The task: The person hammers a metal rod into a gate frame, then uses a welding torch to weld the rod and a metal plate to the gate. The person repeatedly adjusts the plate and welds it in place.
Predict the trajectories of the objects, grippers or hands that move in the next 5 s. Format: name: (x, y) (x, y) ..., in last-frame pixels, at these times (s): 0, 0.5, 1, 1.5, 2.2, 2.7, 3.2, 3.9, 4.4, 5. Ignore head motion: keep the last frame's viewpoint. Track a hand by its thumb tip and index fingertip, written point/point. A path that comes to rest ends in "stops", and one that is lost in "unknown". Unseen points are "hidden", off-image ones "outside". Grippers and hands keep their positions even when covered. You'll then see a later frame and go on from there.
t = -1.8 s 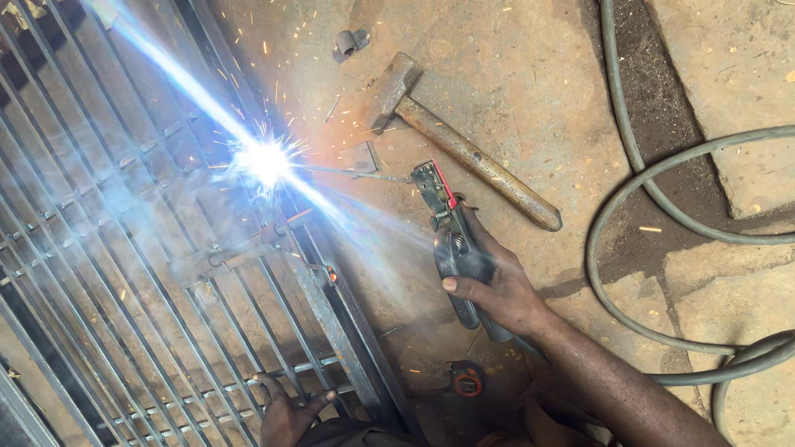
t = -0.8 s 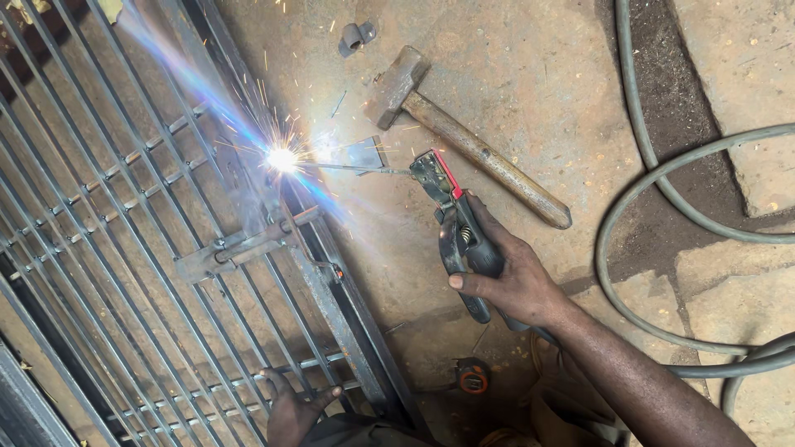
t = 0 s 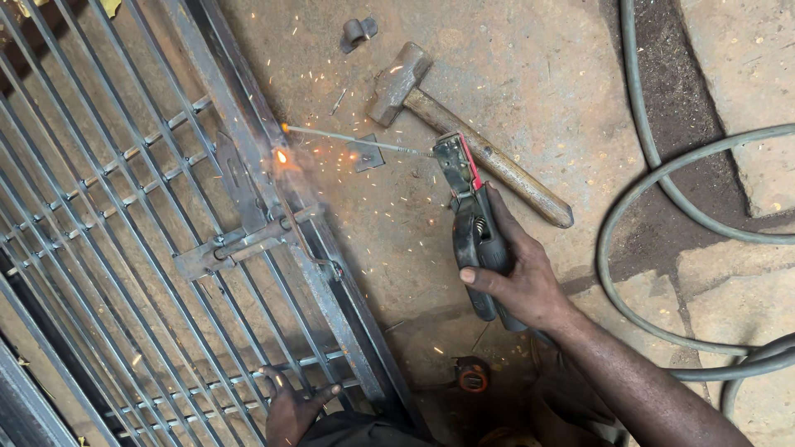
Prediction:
red and black electrode holder: (477, 223) (464, 231) (464, 232) (467, 231) (494, 226) outside outside outside outside outside
square metal plate: (365, 153) (365, 153) (365, 153) (365, 153) (365, 153) (365, 153) (365, 153) (380, 98) (374, 173) (395, 129)
sliding bolt with slotted hasp: (246, 199) (246, 199) (246, 199) (246, 199) (246, 199) (246, 199) (246, 199) (246, 199) (246, 199) (266, 154)
left hand: (337, 388)/(260, 373) (340, 382)/(259, 366) (343, 384)/(261, 367) (343, 386)/(266, 371) (354, 376)/(276, 361) (359, 338)/(327, 324) (434, 326)/(421, 270) (410, 107)/(378, 115) (402, 191)/(381, 185) (266, 111)/(258, 94)
right hand: (458, 279)/(491, 190) (451, 285)/(480, 194) (452, 285)/(476, 197) (457, 277)/(479, 194) (492, 264)/(505, 193) outside (541, 47)/outside outside (390, 132)/(397, 133) (422, 113)/(422, 117)

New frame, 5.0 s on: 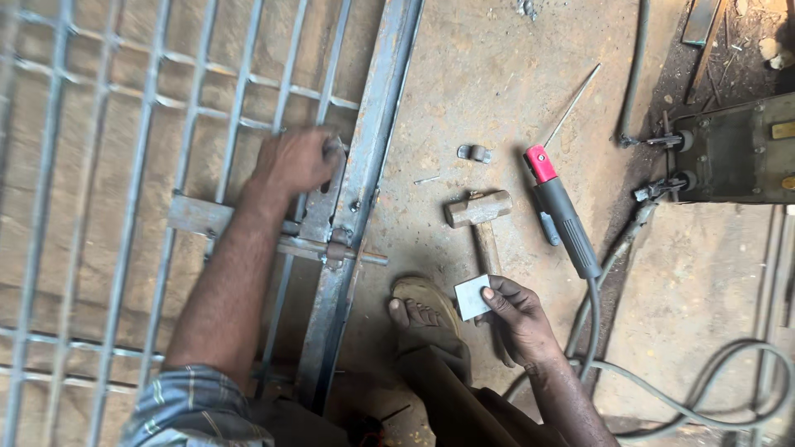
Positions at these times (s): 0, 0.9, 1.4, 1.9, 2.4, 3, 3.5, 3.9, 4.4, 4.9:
square metal plate: (473, 297) (336, 161) (318, 152) (324, 172) (179, 234) (290, 167) (305, 155) (308, 164) (252, 141) (207, 233)
sliding bolt with slotted hasp: (320, 205) (291, 244) (281, 251) (281, 251) (285, 258) (314, 202) (325, 182) (321, 179) (307, 211) (277, 288)
left hand: (334, 151)/(335, 125) (302, 268)/(291, 235) (304, 166)/(290, 152) (315, 159)/(316, 134) (171, 250)/(172, 229) (278, 165)/(276, 154) (305, 171)/(317, 142) (278, 184)/(285, 161) (262, 174)/(277, 157) (227, 262)/(237, 240)
right hand: (490, 293)/(478, 288) (345, 155)/(342, 149) (330, 147)/(325, 141) (317, 154)/(319, 155) (296, 332)/(272, 316) (356, 175)/(341, 167) (348, 132)/(344, 108) (344, 131)/(342, 124) (327, 219)/(309, 214) (294, 300)/(280, 274)

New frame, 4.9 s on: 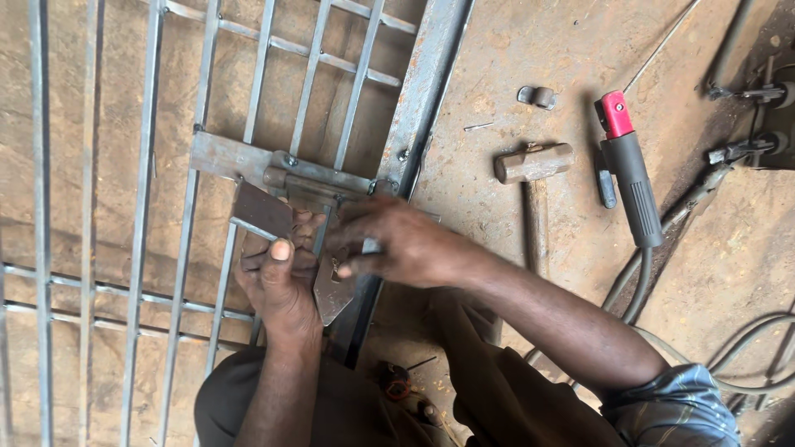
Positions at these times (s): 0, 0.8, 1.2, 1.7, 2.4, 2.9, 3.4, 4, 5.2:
square metal plate: (261, 211) (286, 185) (356, 123) (365, 125) (364, 127) (365, 130) (364, 128) (368, 127) hidden
sliding bolt with slotted hasp: (335, 271) (344, 255) (380, 165) (386, 153) (378, 157) (381, 159) (381, 159) (363, 163) (384, 142)
left hand: (285, 245)/(287, 211) (291, 214)/(308, 190) (342, 156)/(350, 108) (347, 148)/(364, 109) (356, 153)/(371, 108) (357, 150)/(371, 101) (350, 151)/(358, 106) (352, 130)/(357, 113) (352, 168)/(343, 122)
right hand: (348, 278)/(332, 249) (379, 333)/(359, 292) (409, 133)/(401, 118) (421, 98)/(425, 95) (412, 91)/(406, 73) (415, 89)/(406, 77) (409, 87)/(405, 78) (376, 154)/(356, 140) (427, 48)/(378, 82)

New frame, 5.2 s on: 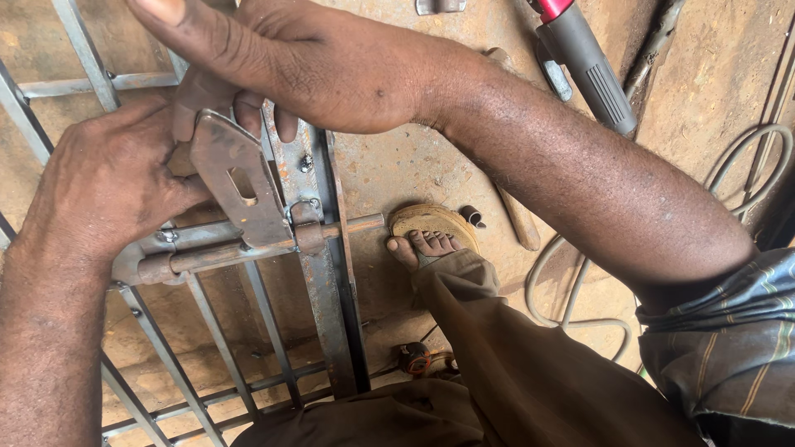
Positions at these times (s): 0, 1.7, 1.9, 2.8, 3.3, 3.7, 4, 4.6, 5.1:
red and black electrode holder: (581, 56) (581, 56) (581, 56) (581, 56) (581, 56) (568, 87) (617, 116) (519, 254) (512, 304)
square metal plate: hidden (248, 143) (251, 139) (249, 132) (249, 131) (245, 135) (228, 135) (234, 124) (232, 129)
sliding bolt with slotted hasp: (242, 186) (292, 307) (296, 292) (262, 304) stops
left hand: (234, 193)/(190, 138) (239, 177)/(227, 110) (238, 175)/(223, 109) (235, 169)/(219, 99) (234, 170)/(223, 101) (230, 171)/(220, 101) (221, 169)/(206, 97) (224, 157)/(210, 88) (219, 157)/(207, 88)
right hand: (210, 49)/(182, 101) (317, 381)/(294, 378) (310, 418)/(297, 398) (256, 106)/(267, 91) (266, 80)/(263, 76) (550, 97)/(589, 64) (594, 146)/(623, 109) (533, 278)/(541, 217) (524, 319)/(534, 259)

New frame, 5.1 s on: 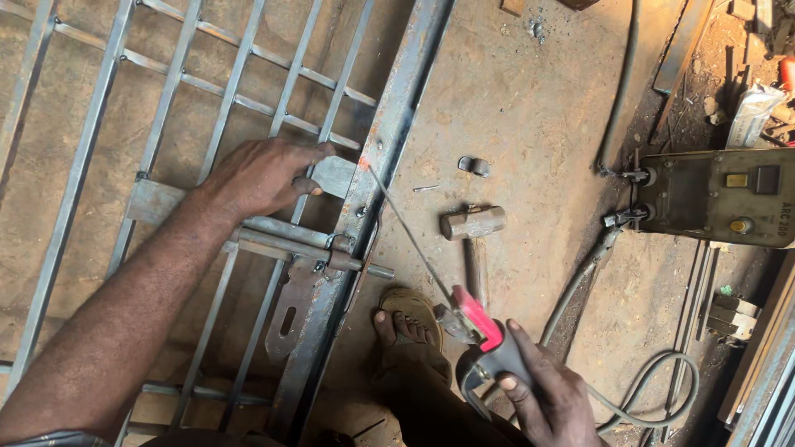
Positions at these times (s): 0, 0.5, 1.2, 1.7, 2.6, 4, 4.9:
red and black electrode holder: (499, 354) (488, 346) (491, 346) (595, 223) (503, 232) stops
square metal plate: (333, 175) (333, 175) (332, 177) (310, 176) hidden hidden hidden
left hand: (316, 189)/(331, 148) (318, 190)/(330, 147) (306, 186)/(317, 152) (307, 197)/(321, 164) (285, 381)/(287, 366) (332, 346)/(326, 332) (227, 443)/(191, 429)
right hand: (506, 375)/(519, 322) (493, 371)/(504, 318) (502, 369)/(504, 325) (565, 261)/(618, 232) (510, 407)/(510, 394) outside outside

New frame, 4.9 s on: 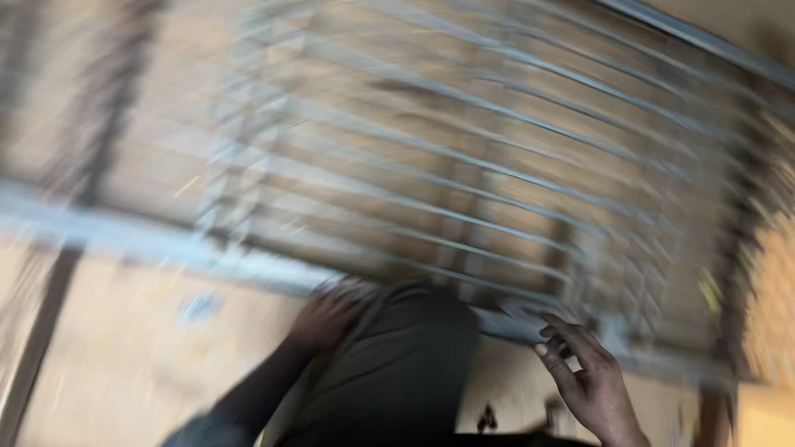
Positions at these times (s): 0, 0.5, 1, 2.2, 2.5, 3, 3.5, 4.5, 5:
sliding bolt with slotted hasp: hidden hidden hidden (429, 345) (426, 347) (498, 350) (508, 352) (507, 351) (484, 341)
rounded metal tab with hole: (199, 307) (199, 307) (158, 348) outside outside (586, 401) (561, 358) (536, 351) (528, 346)
left hand: (352, 320)/(370, 293) (410, 374)/(433, 351) (217, 329)/(215, 319) (408, 373)/(409, 344) (413, 366)/(410, 341) (536, 350)/(522, 344) (520, 360)/(525, 341) (510, 338)/(506, 338) (506, 333)/(502, 333)
right hand: (538, 350)/(546, 316) (471, 340)/(476, 303) (332, 366)/(348, 336) outside outside/(510, 444) (534, 398)/(536, 392) (523, 362)/(522, 351) (523, 371)/(522, 360) (523, 346)/(516, 343)

